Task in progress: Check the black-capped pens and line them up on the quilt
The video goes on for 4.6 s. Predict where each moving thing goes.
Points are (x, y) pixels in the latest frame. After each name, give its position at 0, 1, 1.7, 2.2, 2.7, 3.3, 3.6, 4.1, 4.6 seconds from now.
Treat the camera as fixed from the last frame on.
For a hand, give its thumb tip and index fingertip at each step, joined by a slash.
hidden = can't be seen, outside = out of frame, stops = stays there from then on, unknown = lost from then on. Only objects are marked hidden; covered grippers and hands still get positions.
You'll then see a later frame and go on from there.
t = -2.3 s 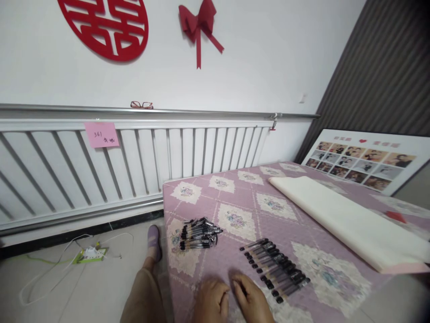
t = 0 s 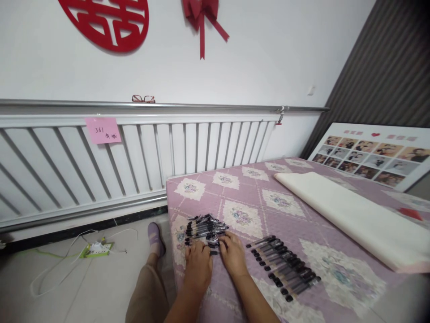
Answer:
black gel pen with clear barrel: (204, 252) (204, 257) (202, 258) (203, 259) (203, 260) stops
left hand: (209, 255)/(211, 253) (213, 258)/(213, 257) (211, 258)/(214, 256) (215, 261)/(217, 259) (216, 263)/(217, 261) (217, 264)/(217, 263) (218, 265)/(218, 265) (217, 265)/(218, 264) (216, 264)/(218, 259)
right hand: (223, 241)/(218, 239) (222, 243)/(217, 240) (232, 255)/(230, 251) (229, 259)/(227, 256) (225, 262)/(222, 259) (224, 265)/(221, 264) (224, 266)/(221, 264) (222, 263)/(221, 270) (222, 265)/(219, 263)

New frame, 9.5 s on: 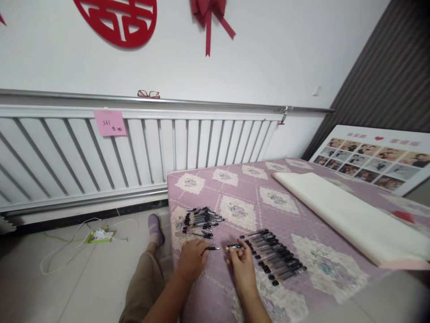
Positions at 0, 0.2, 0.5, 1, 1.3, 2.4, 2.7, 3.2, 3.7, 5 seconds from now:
black gel pen with clear barrel: (205, 249) (206, 249) (209, 250) (209, 250) (212, 249) (220, 249) (220, 249) (217, 244) (242, 230) (251, 232)
clear and black pen cap: (234, 247) (229, 248) (221, 251) (220, 250) (224, 250) (232, 249) (231, 247) (227, 239) (250, 226) (258, 229)
left hand: (206, 250)/(211, 248) (207, 251)/(211, 249) (207, 253)/(211, 250) (208, 252)/(211, 249) (207, 251)/(210, 250) (207, 254)/(211, 247) (207, 254)/(210, 253) (207, 250)/(210, 252) (235, 235)/(237, 233) (212, 238)/(214, 235)

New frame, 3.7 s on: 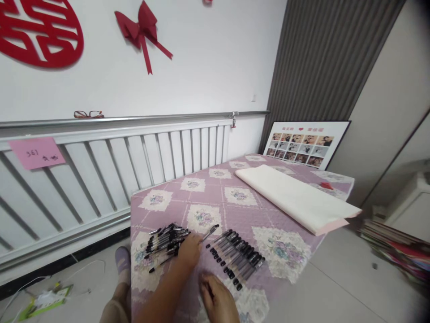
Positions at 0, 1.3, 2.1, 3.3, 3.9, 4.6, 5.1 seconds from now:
black gel pen with clear barrel: (206, 236) (215, 234) stops
black gel pen with clear barrel: (163, 262) (165, 254) (170, 265) (167, 266) (169, 267) (169, 270) (167, 271)
left hand: (199, 244)/(202, 241) (175, 255)/(178, 251) (171, 268)/(174, 266) (170, 266)/(172, 264) (171, 271)/(176, 267) (174, 272)/(177, 270) (172, 274)/(177, 270)
right hand: (204, 286)/(200, 285) (204, 282)/(199, 281) (187, 251)/(185, 251) (186, 251)/(187, 248) (184, 262)/(182, 259) (182, 268)/(180, 265) (182, 269)/(180, 269)

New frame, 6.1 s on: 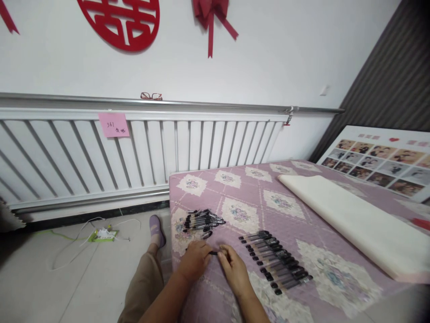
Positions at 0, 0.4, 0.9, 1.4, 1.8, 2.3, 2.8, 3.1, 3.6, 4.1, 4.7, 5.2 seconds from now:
black gel pen with clear barrel: (204, 251) (203, 252) (203, 251) (203, 251) (203, 251) (203, 251) (203, 252) (203, 252) (199, 242) (197, 239) (207, 251) (208, 250)
clear and black pen cap: (208, 235) (208, 235) (208, 235) (208, 235) (208, 235) (208, 235) (208, 235) (208, 235) (208, 235) (208, 235) (225, 250) (229, 249)
left hand: (210, 255)/(213, 254) (209, 255)/(213, 253) (209, 255)/(213, 253) (208, 255)/(212, 254) (208, 254)/(212, 254) (208, 254)/(212, 254) (208, 254)/(212, 254) (208, 254)/(212, 254) (202, 243)/(205, 240) (204, 240)/(205, 237) (211, 255)/(215, 249) (210, 252)/(214, 251)
right hand: (220, 252)/(218, 252) (219, 253)/(217, 256) (219, 254)/(217, 251) (219, 254)/(217, 256) (219, 253)/(217, 255) (219, 253)/(218, 256) (219, 253)/(217, 253) (219, 253)/(217, 254) (223, 251)/(221, 247) (223, 252)/(220, 249) (227, 249)/(226, 243) (233, 248)/(231, 241)

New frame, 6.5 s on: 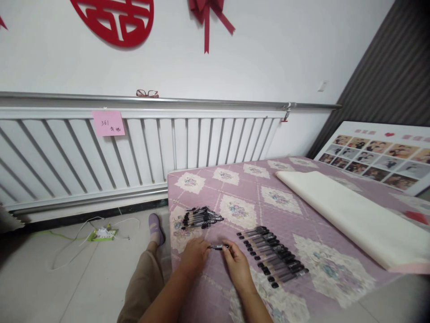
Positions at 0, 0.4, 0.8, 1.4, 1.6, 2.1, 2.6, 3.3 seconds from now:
black gel pen with clear barrel: (206, 248) (207, 248) (222, 245) (218, 241) (221, 237) (259, 231) (255, 231) (253, 229)
clear and black pen cap: (222, 248) (221, 248) (236, 245) (227, 236) (229, 230) (268, 228) (264, 229) (260, 226)
left hand: (208, 248)/(211, 249) (207, 249)/(211, 251) (208, 248)/(212, 245) (206, 247)/(209, 248) (210, 244)/(214, 243) (255, 239)/(254, 240) (246, 238)/(246, 238) (200, 236)/(203, 235)
right hand: (223, 246)/(221, 241) (222, 247)/(220, 244) (235, 243)/(235, 238) (232, 261)/(228, 252) (235, 274)/(228, 268) (236, 273)/(228, 268) (236, 270)/(229, 268) (235, 264)/(230, 265)

